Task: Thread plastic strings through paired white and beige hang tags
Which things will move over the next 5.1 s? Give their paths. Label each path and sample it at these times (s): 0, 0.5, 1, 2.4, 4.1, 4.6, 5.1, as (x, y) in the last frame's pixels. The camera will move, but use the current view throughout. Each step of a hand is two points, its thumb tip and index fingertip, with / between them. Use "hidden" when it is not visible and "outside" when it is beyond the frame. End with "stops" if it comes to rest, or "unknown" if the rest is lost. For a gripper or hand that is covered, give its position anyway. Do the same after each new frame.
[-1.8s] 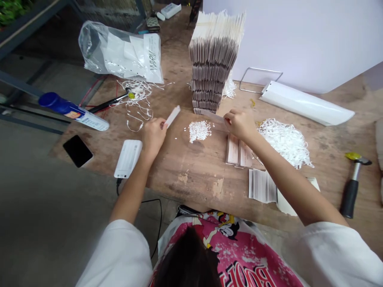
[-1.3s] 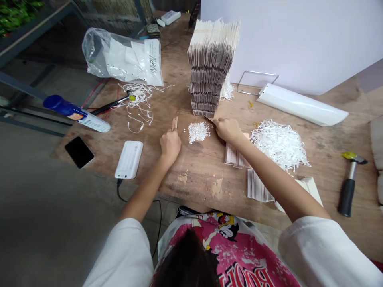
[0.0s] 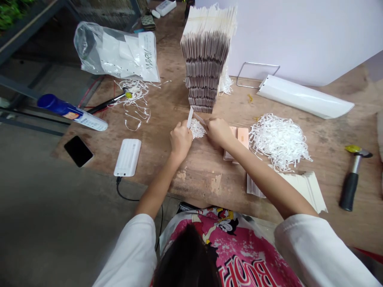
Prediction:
beige hang tag: (190, 118) (205, 164) (222, 184) (215, 188) (215, 188) (215, 188) hidden
beige hang tag: (201, 120) (252, 157) (236, 196) (225, 187) stops
stack of white hang tags: (312, 192) (312, 192) (312, 192) (314, 192) (350, 205) (252, 229) (238, 220)
left hand: (186, 129)/(188, 125) (200, 169)/(205, 162) (220, 203)/(223, 192) (227, 220)/(223, 217) (246, 233)/(242, 227) (256, 246)/(269, 208) (248, 226)/(250, 215)
right hand: (207, 125)/(207, 126) (259, 164)/(254, 161) (248, 197)/(239, 194) (309, 209)/(319, 191) (365, 229)/(377, 211) (271, 247)/(255, 221) unknown

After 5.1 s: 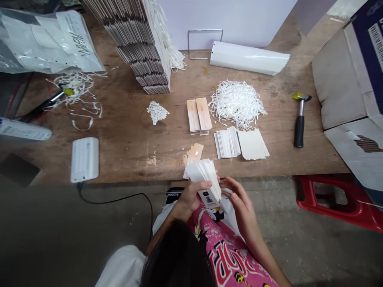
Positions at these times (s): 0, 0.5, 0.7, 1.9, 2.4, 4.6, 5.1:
stack of white hang tags: (205, 181) (212, 174) (212, 171) (213, 166) stops
stack of beige hang tags: (193, 116) (193, 116) (193, 116) (193, 116) (193, 116) hidden (162, 128)
left hand: (212, 182)/(217, 174) (207, 166)/(205, 158) (209, 165)/(202, 156) (209, 162)/(201, 149) (210, 162)/(203, 148) unknown

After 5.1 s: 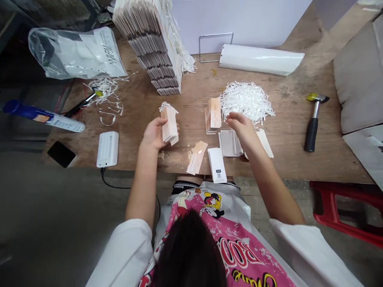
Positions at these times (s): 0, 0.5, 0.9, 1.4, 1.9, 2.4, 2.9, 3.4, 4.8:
stack of beige hang tags: (170, 125) (167, 155) (185, 155) (198, 150) (197, 155) (195, 153) stops
white printed hang tag: hidden hidden hidden hidden (221, 166) (221, 174) (212, 183) stops
left hand: (168, 121)/(175, 119) (167, 148)/(173, 148) (189, 150)/(184, 144) (201, 151)/(196, 140) (191, 154)/(193, 147) (202, 164)/(206, 158) (201, 180)/(201, 181) (197, 180)/(199, 180) (200, 176)/(199, 177)
right hand: (228, 122)/(226, 120) (213, 116)/(219, 114) (223, 119)/(224, 115) (246, 162)/(244, 154) (220, 171)/(227, 172) (227, 177)/(228, 179) (219, 185)/(218, 186) (218, 180)/(218, 182) (220, 181)/(220, 184)

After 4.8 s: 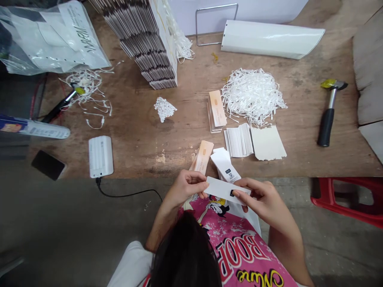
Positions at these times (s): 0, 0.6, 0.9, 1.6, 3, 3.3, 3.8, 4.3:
white printed hang tag: (226, 191) (231, 181) (234, 180) (234, 180) (241, 176) (241, 176) (237, 173) (206, 170)
beige hang tag: hidden (203, 159) (203, 159) (203, 160) (170, 105) (169, 104) (180, 139) (204, 157)
left hand: (210, 185)/(208, 186) (181, 128)/(179, 126) (162, 113)/(162, 107) (203, 158)/(196, 159) (166, 105)/(169, 104) (167, 103)/(169, 103) (180, 139)/(174, 134) (204, 168)/(204, 159)
right hand: (233, 191)/(232, 192) (239, 183)/(238, 184) (242, 182)/(241, 183) (242, 182)/(240, 181) (248, 177)/(246, 179) (247, 178)/(245, 179) (244, 177)/(243, 178) (216, 181)/(210, 173)

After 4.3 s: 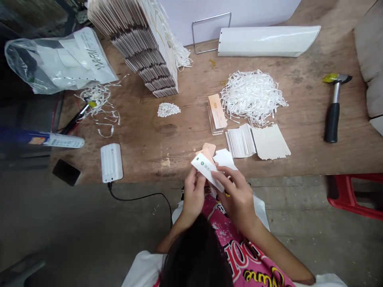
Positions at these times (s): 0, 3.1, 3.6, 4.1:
white printed hang tag: (208, 171) hidden hidden (220, 173)
white plastic string: hidden (227, 139) (221, 155) (215, 168)
right hand: (218, 181)/(212, 174) (234, 135)/(228, 129) (221, 123)/(218, 113) (229, 149)/(234, 167)

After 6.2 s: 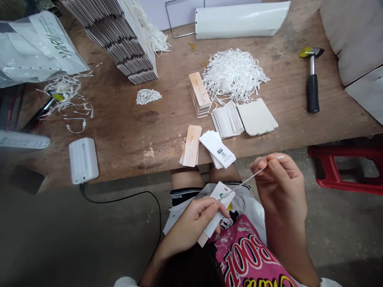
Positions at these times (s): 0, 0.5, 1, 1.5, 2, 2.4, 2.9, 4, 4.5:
white printed hang tag: (217, 207) (195, 183) (195, 181) (197, 179) (203, 183) (204, 183) (206, 184) (207, 188) (208, 188)
white plastic string: (245, 181) (226, 215) (206, 188) (213, 182) (211, 183) (211, 185) (215, 185) (213, 193) (214, 194)
left hand: (220, 202)/(228, 218) (199, 180)/(207, 184) (199, 189)/(208, 179) (200, 186)/(207, 175) (203, 187)/(201, 176) (205, 188)/(205, 177) (207, 190)/(206, 181) (205, 192)/(207, 185) (206, 193)/(208, 186)
right hand: (266, 159)/(268, 158) outside/(303, 286) (208, 191)/(206, 189) (216, 183)/(218, 185) (212, 184)/(213, 189) (214, 189)/(216, 195) (217, 186)/(219, 192) (218, 196)/(218, 205) (220, 194)/(221, 204)

